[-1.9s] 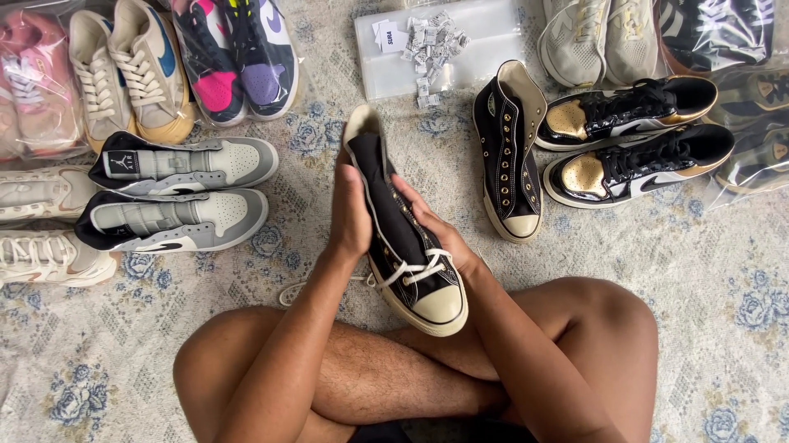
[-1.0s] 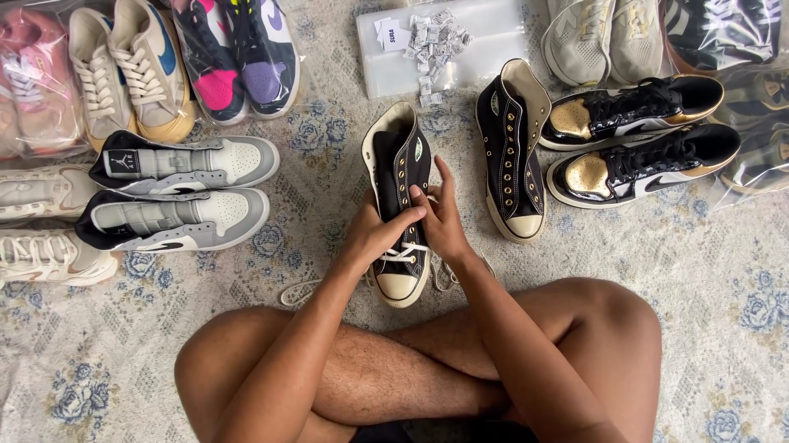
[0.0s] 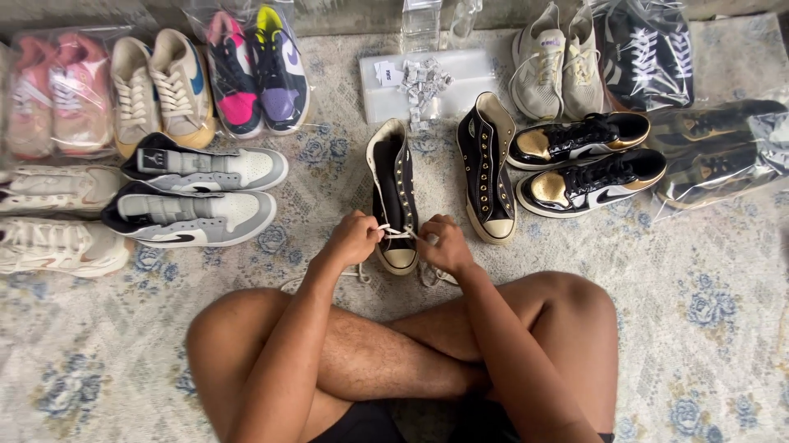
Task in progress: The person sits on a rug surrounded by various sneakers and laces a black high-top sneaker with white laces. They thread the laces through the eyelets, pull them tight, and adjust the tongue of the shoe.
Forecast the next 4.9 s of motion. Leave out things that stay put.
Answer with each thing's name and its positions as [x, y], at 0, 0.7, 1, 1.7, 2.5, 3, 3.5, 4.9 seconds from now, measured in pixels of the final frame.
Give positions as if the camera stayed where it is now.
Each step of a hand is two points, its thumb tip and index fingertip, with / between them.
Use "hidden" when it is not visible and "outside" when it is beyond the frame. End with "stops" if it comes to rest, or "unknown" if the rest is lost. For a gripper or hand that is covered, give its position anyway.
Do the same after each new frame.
white shoelace: [397, 234] [413, 302] [412, 381] outside [389, 228] [392, 223] [392, 221] [407, 234]
left hand: [380, 238]/[375, 238] [393, 233]/[392, 251] [414, 246]/[414, 260] [371, 180]/[369, 213] [378, 225]/[360, 214] [383, 226]/[376, 232] [384, 219]/[381, 228] [384, 241]/[383, 250]
right hand: [419, 245]/[422, 244] [442, 239]/[440, 258] [427, 234]/[429, 250] [468, 172]/[453, 204] [395, 241]/[414, 235] [401, 235]/[413, 228] [400, 221]/[400, 225] [400, 158]/[399, 145]

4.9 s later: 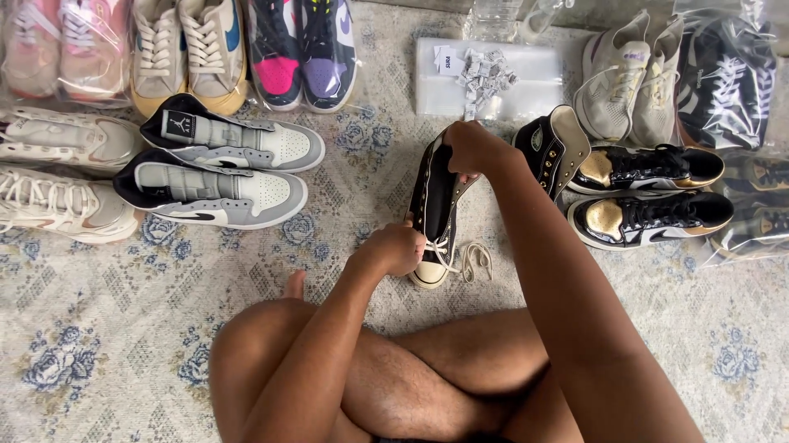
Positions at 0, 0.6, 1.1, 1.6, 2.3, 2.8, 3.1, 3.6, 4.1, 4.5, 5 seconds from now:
white shoelace: [441, 251] [441, 251] [441, 251] [441, 251] [447, 252] [439, 254] [440, 245] [426, 239] stops
left hand: [417, 254]/[413, 263] [415, 254]/[415, 259] [414, 247]/[410, 250] [434, 238]/[422, 239] [431, 238]/[423, 247] [435, 245]/[421, 255] [431, 253]/[423, 244] [415, 292]/[392, 292] [427, 263]/[398, 214] [439, 266]/[402, 222] [436, 255]/[403, 219]
right hand: [454, 170]/[452, 153] [443, 153]/[442, 135] [453, 168]/[443, 134] [457, 160]/[442, 139] [455, 265]/[455, 247] [448, 272]/[444, 255] [453, 245]/[440, 249] [427, 253]/[434, 259] [431, 249]/[431, 256] [438, 247]/[434, 254] [440, 250]/[437, 255]

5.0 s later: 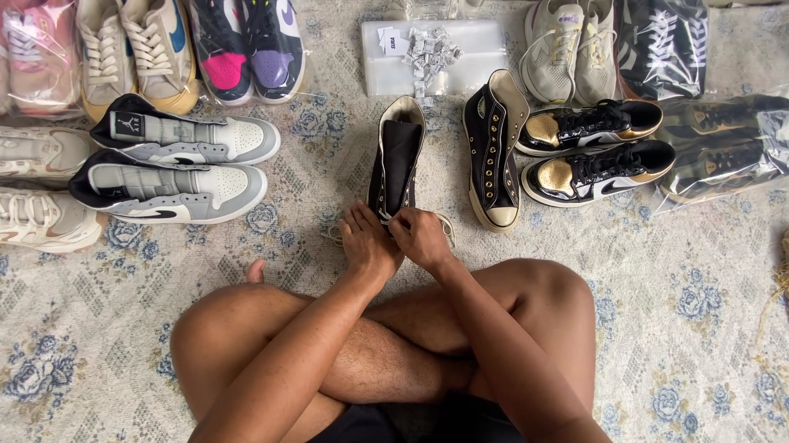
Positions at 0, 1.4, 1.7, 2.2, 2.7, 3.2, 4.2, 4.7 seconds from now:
white shoelace: [386, 218] [390, 217] [392, 216] [391, 220] [395, 219] [407, 230] [409, 218] [378, 230]
left hand: [397, 233]/[361, 202] [403, 231]/[367, 198] [405, 226]/[369, 195] [395, 224]/[369, 196] [396, 235]/[362, 198] [407, 206]/[393, 209] [326, 230]/[307, 248] [358, 280]/[342, 289]
right hand: [395, 225]/[394, 231] [399, 216]/[395, 225] [399, 216]/[397, 225] [394, 226]/[396, 234] [409, 213]/[413, 229] [403, 221]/[418, 241] [524, 179]/[531, 216] [430, 225]/[447, 231]

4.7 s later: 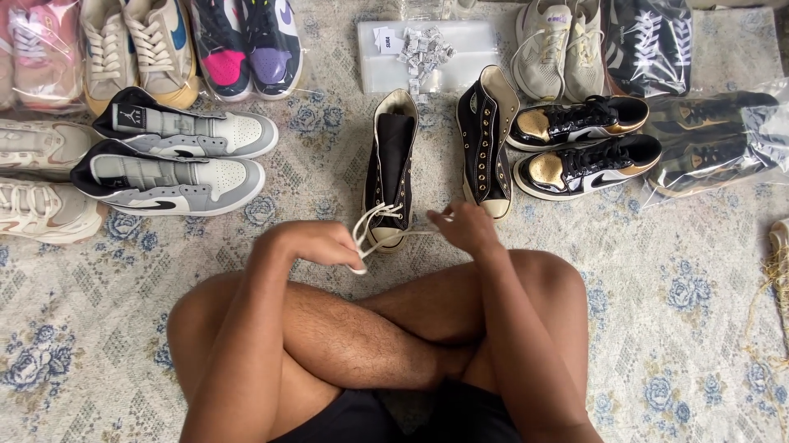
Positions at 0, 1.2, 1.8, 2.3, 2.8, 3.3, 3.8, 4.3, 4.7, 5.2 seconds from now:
white shoelace: [376, 221] [386, 224] [380, 224] [386, 212] [390, 207] [396, 195] [393, 195] [391, 217] stops
left hand: [356, 269]/[340, 278] [383, 226]/[380, 228] [368, 239]/[369, 245] [351, 199]/[355, 210] [344, 176]/[345, 191] [144, 158]/[163, 180] [331, 176]/[332, 169] [351, 217]/[341, 219] [379, 212]/[373, 213] [373, 225]/[368, 233]
right hand: [427, 217]/[444, 224] [394, 210]/[396, 232] [387, 214]/[390, 226] [407, 208]/[401, 214] [427, 198]/[424, 214] [529, 170]/[527, 192] [473, 178]/[466, 187] [422, 194]/[430, 204] [394, 222]/[406, 212] [398, 222]/[406, 222]

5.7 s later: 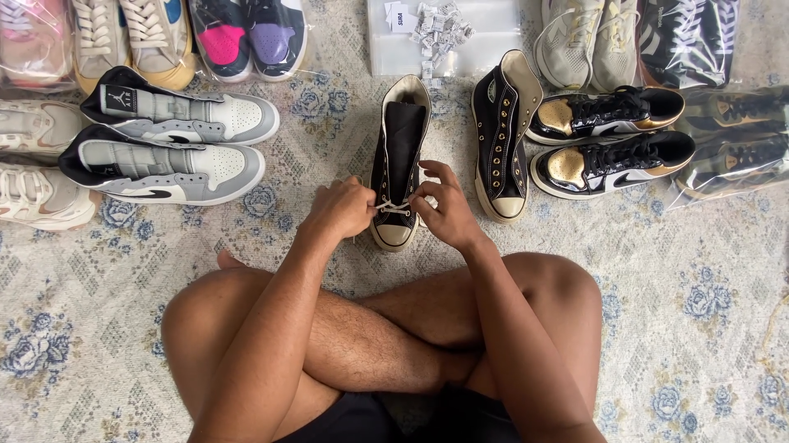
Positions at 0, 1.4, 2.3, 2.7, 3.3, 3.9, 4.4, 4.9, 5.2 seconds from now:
white shoelace: [393, 207] [395, 199] [372, 202] [374, 198] [383, 205] [402, 204] [369, 202] stops
left hand: [369, 209]/[366, 212] [396, 206]/[404, 154] [274, 174]/[283, 177] [247, 171]/[255, 173] [323, 182]/[340, 148] [402, 190]/[419, 185] [306, 150]/[326, 126] [198, 128]/[216, 105] [75, 112]/[73, 78]
right hand: [412, 200]/[414, 207] [433, 193]/[431, 212] [431, 194]/[429, 209] [479, 182]/[479, 200] [472, 194]/[485, 208] [407, 220]/[417, 188] [382, 233]/[388, 192] [414, 256]/[422, 249] [453, 250]/[461, 243]

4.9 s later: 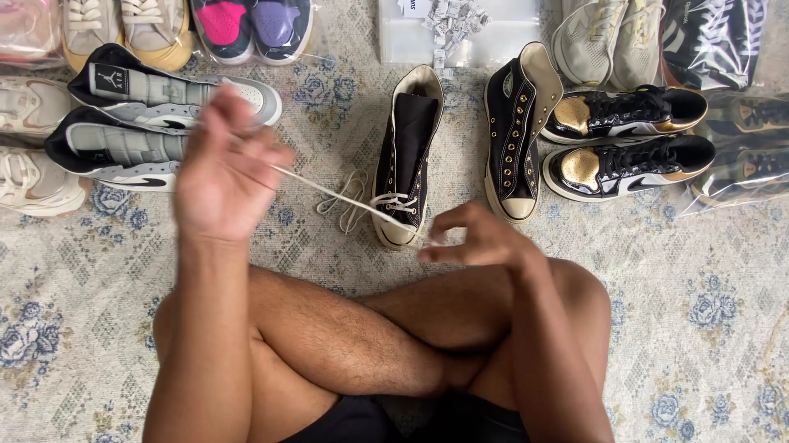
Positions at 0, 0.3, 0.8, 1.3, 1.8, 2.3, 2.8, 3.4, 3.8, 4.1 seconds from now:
white shoelace: [376, 207] [378, 201] [384, 215] [378, 210] [370, 218] [392, 212] [386, 215] [381, 215] [375, 216] [369, 219]
left hand: [205, 116]/[225, 91] [68, 92]/[66, 54] [102, 88]/[133, 54] [194, 113]/[189, 58] [271, 151]/[276, 149] [396, 176]/[385, 173] [386, 181]/[380, 183] [376, 181]/[372, 183] stops
right hand: [428, 257]/[436, 250] [468, 251]/[474, 244] [452, 267]/[449, 259] [447, 258]/[456, 251] [455, 201]/[459, 192] [407, 194]/[405, 175] [404, 197]/[401, 175] [410, 194]/[403, 182] [399, 205]/[395, 182] [388, 215]/[399, 222]

